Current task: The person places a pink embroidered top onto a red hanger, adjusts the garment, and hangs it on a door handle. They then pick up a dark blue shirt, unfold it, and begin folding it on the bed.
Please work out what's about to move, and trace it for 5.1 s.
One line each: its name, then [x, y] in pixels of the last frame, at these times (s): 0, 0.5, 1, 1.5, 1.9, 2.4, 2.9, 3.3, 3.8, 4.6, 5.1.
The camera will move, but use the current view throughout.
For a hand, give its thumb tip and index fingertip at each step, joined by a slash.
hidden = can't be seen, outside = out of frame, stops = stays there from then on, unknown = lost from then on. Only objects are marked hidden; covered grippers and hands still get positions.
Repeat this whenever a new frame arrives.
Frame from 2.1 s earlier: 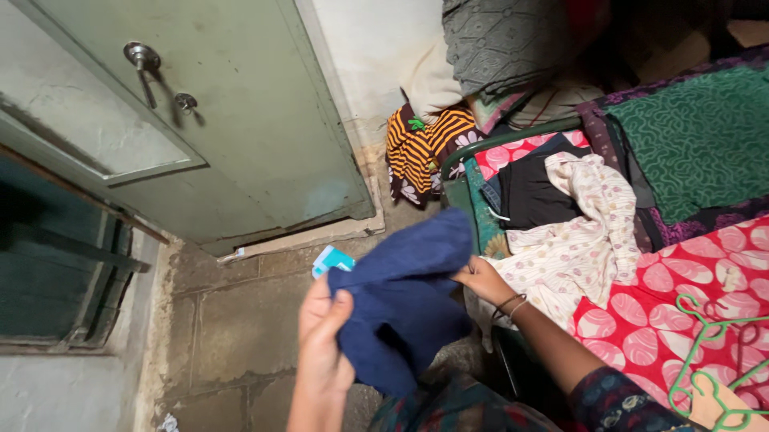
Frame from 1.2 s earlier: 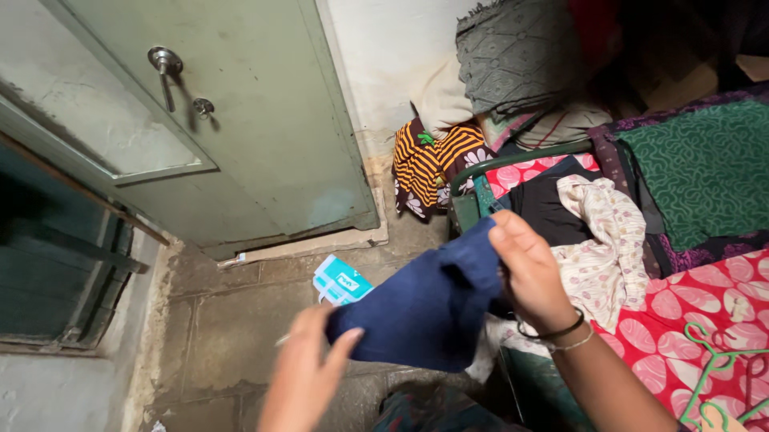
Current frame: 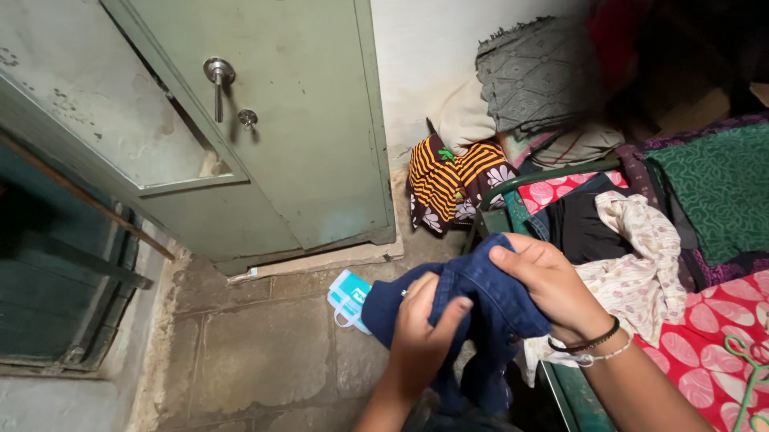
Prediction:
dark blue shirt: [478, 302] [451, 306] [453, 325] [460, 329] [456, 337] [465, 322] [469, 334] [466, 320] [399, 319] [436, 301] [459, 326]
left hand: [454, 294]/[456, 292] [426, 267]/[435, 263] [420, 268]/[406, 258] [465, 307]/[452, 306] [451, 298]/[448, 305] [460, 312]/[462, 296] [457, 300]/[437, 317] [410, 277]/[424, 282] [361, 265]/[374, 261] [341, 288]/[356, 283] [485, 295]/[465, 250]
right hand: [497, 250]/[478, 255] [473, 346]/[461, 321] [524, 260]/[522, 272] [499, 259]/[497, 269] [469, 305]/[468, 264] [501, 268]/[506, 249] [495, 294]/[485, 252] [529, 279]/[518, 273] [499, 325]/[488, 288] [565, 253]/[565, 245] [460, 261]/[451, 227]

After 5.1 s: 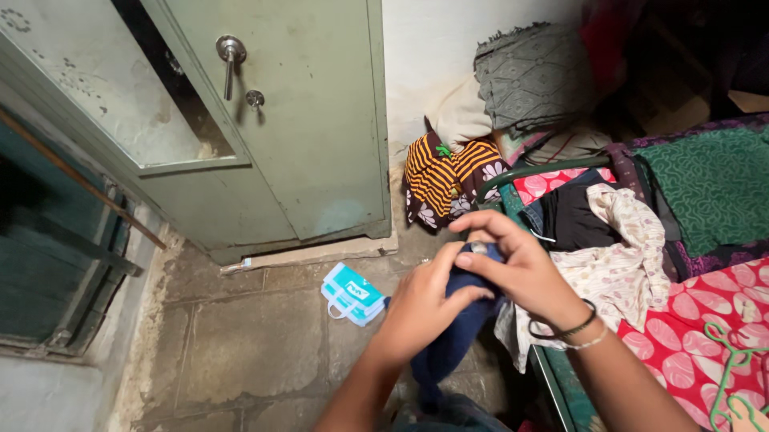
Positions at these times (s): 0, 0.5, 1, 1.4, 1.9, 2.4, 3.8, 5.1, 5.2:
dark blue shirt: [459, 324] [437, 312] [425, 306] [454, 347] [440, 333] [442, 301] [483, 362] [489, 348] [487, 348]
left hand: [484, 294]/[466, 251] [414, 236]/[414, 235] [369, 241]/[363, 244] [439, 279]/[444, 271] [400, 266]/[410, 266] [325, 242]/[341, 255] [501, 337]/[497, 333] [483, 318]/[488, 321] [483, 316]/[487, 324]
right hand: [461, 261]/[453, 229] [492, 294]/[482, 287] [503, 280]/[505, 287] [465, 311]/[471, 311] [485, 315]/[487, 315] [549, 289]/[536, 292] [559, 316]/[555, 305] [544, 303]/[536, 272] [513, 317]/[498, 292]

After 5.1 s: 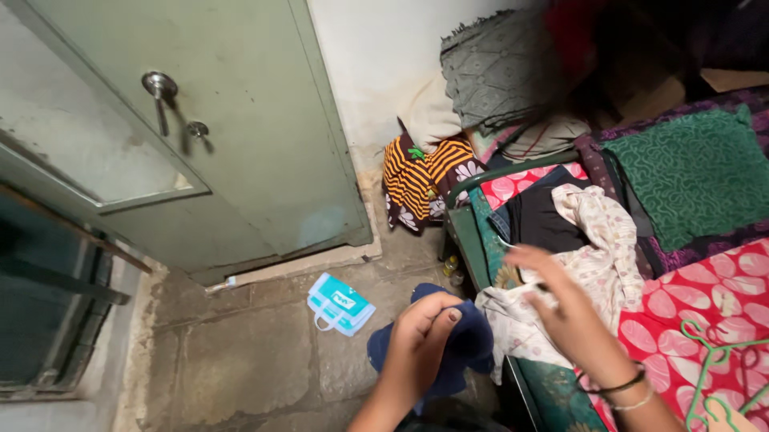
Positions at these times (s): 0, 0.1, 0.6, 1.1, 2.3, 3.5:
dark blue shirt: [463, 342] [462, 342] [436, 346] [424, 335] [456, 336] [520, 348]
left hand: [455, 313]/[461, 316] [456, 311]/[462, 318] [362, 291]/[373, 299] [348, 289]/[361, 293] [397, 293]/[403, 297] [505, 323]/[498, 303]
right hand: [518, 293]/[508, 262] [488, 309]/[472, 285] [500, 321]/[523, 310] [501, 317]/[505, 311] [543, 333]/[550, 324] [559, 288]/[524, 279]

